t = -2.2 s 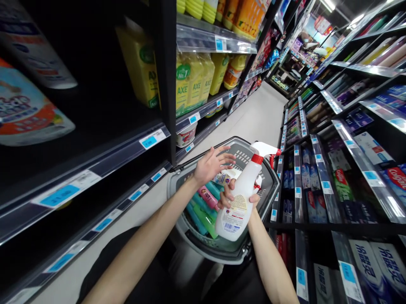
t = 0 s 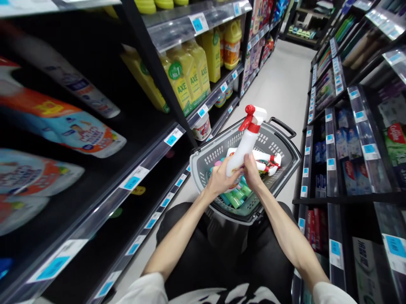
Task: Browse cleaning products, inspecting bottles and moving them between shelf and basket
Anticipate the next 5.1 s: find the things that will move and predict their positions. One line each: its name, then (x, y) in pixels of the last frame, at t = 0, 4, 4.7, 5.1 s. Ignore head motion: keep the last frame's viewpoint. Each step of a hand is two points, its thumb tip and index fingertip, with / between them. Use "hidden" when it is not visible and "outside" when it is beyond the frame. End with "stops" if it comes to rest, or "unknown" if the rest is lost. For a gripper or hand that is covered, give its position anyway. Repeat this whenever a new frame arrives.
white spray bottle with red trigger: (259, 166) (259, 166) (253, 164) (250, 164)
left hand: (241, 170)/(235, 159) (83, 274)/(80, 239) (247, 158)/(249, 148) (240, 166)/(248, 154)
right hand: (244, 154)/(240, 152) (221, 188)/(222, 185) (233, 207)/(230, 205) (233, 209)/(230, 204)

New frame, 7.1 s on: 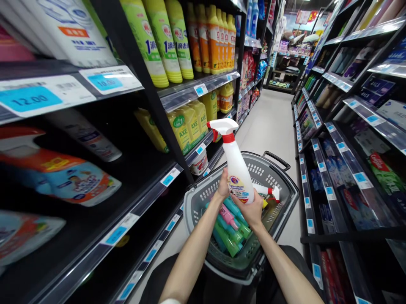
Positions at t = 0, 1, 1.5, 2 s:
white spray bottle with red trigger: (237, 171) (233, 185) (231, 186) (236, 185)
right hand: (233, 195)/(242, 190) (241, 202)/(230, 207) (241, 205)/(225, 213) (247, 202)/(229, 216)

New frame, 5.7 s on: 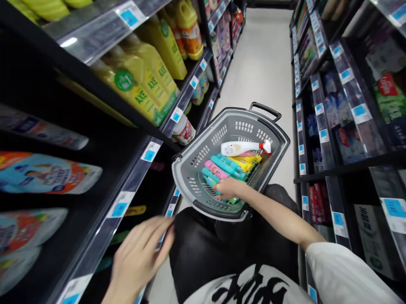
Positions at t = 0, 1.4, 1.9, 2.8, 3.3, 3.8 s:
white spray bottle with red trigger: (241, 149) (216, 168) (204, 173) (204, 166) (201, 168) (204, 170)
left hand: (158, 245)/(158, 232) (216, 145)/(213, 144) (175, 145)/(192, 142) (175, 144)/(189, 136) (172, 143)/(184, 141) (182, 146)/(200, 140)
right hand: (219, 195)/(219, 190) (223, 158)/(232, 158) (202, 188)/(209, 177) (201, 179)/(212, 170) (200, 184)/(211, 173) (198, 183)/(209, 173)

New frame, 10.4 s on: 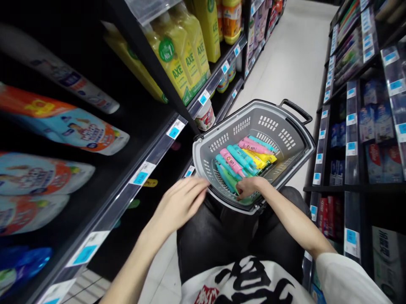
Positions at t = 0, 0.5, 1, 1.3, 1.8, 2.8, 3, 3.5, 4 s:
small pink spray bottle: (232, 164) (232, 164) (234, 165) (244, 148) (237, 141) (237, 137) (234, 135) (232, 138) (231, 134)
left hand: (202, 191)/(215, 178) (235, 165)/(239, 165) (235, 164)/(237, 164) (246, 158)/(248, 149) (238, 127)/(249, 134) (236, 124)/(249, 131) (232, 124)/(241, 129) (229, 123)/(239, 122) (236, 127)/(237, 116)

